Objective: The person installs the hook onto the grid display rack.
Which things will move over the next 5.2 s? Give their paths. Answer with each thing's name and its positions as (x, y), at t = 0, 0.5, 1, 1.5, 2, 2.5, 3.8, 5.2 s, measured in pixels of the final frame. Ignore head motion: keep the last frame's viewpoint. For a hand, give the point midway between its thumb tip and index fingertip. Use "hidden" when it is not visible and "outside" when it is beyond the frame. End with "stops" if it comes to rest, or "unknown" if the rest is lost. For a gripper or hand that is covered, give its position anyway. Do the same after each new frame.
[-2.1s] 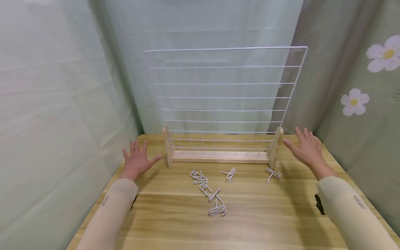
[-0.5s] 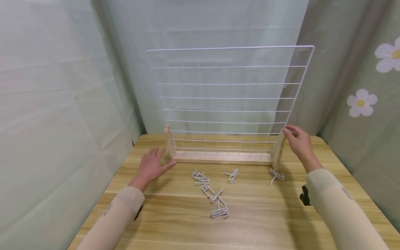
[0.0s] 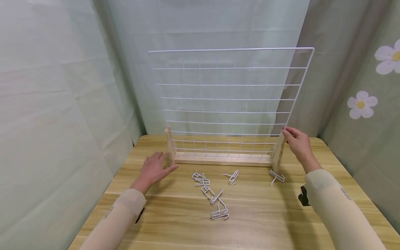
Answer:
left hand: (165, 160) (169, 160) (171, 159) (176, 162) (182, 164) (186, 169) (190, 174) (191, 176)

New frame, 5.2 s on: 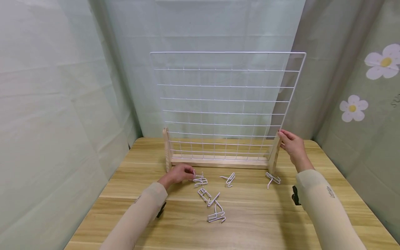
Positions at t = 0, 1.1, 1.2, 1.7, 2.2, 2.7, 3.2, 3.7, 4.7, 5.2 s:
white wire hook: (197, 177) (198, 175) (197, 174) (196, 175) (197, 173) (200, 167) (203, 168) (198, 170) (193, 160) (192, 148)
white wire hook: (201, 182) (200, 180) (200, 178) (199, 179) (198, 177) (200, 173) (201, 176) (207, 184) stops
left hand: (188, 178) (188, 175) (187, 174) (186, 175) (186, 173) (189, 168) (192, 169) (189, 171) (185, 160) (182, 151)

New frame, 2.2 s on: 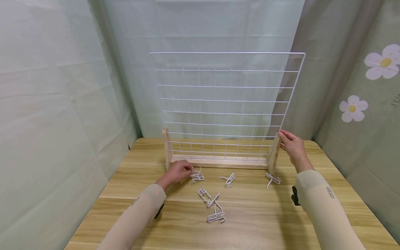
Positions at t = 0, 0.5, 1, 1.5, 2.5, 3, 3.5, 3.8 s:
white wire hook: (196, 173) (200, 167) (202, 169) (198, 170) (193, 160) (191, 148) (188, 140) (185, 134)
white wire hook: (198, 178) (199, 174) (201, 176) (207, 184) stops
left hand: (186, 173) (189, 169) (192, 169) (189, 171) (185, 160) (182, 151) (179, 142) (176, 136)

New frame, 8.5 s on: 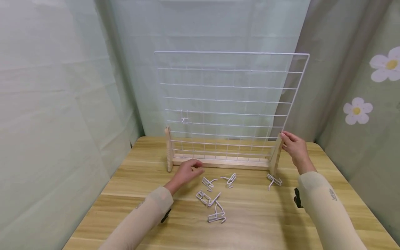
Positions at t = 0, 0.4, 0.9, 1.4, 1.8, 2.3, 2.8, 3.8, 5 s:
left hand: (197, 168) (198, 174) (199, 179) (200, 181) stops

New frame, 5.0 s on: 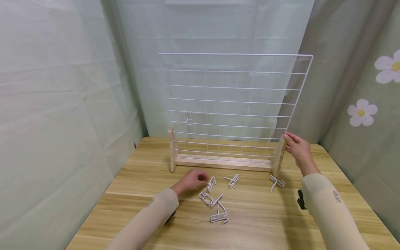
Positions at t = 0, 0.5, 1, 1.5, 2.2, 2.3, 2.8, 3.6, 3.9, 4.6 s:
white wire hook: (211, 183) (211, 184) (211, 184) (211, 182) (210, 177) (210, 175) (208, 170) (205, 162) (205, 159) (205, 148)
left hand: (201, 183) (202, 186) (203, 186) (203, 184) (202, 180) (202, 179) (199, 173) (198, 165) (198, 162) (199, 151)

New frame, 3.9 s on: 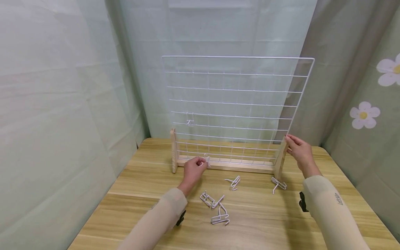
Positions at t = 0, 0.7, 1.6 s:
white wire hook: (207, 160) (207, 150) (202, 132)
left hand: (200, 164) (201, 153) (196, 134)

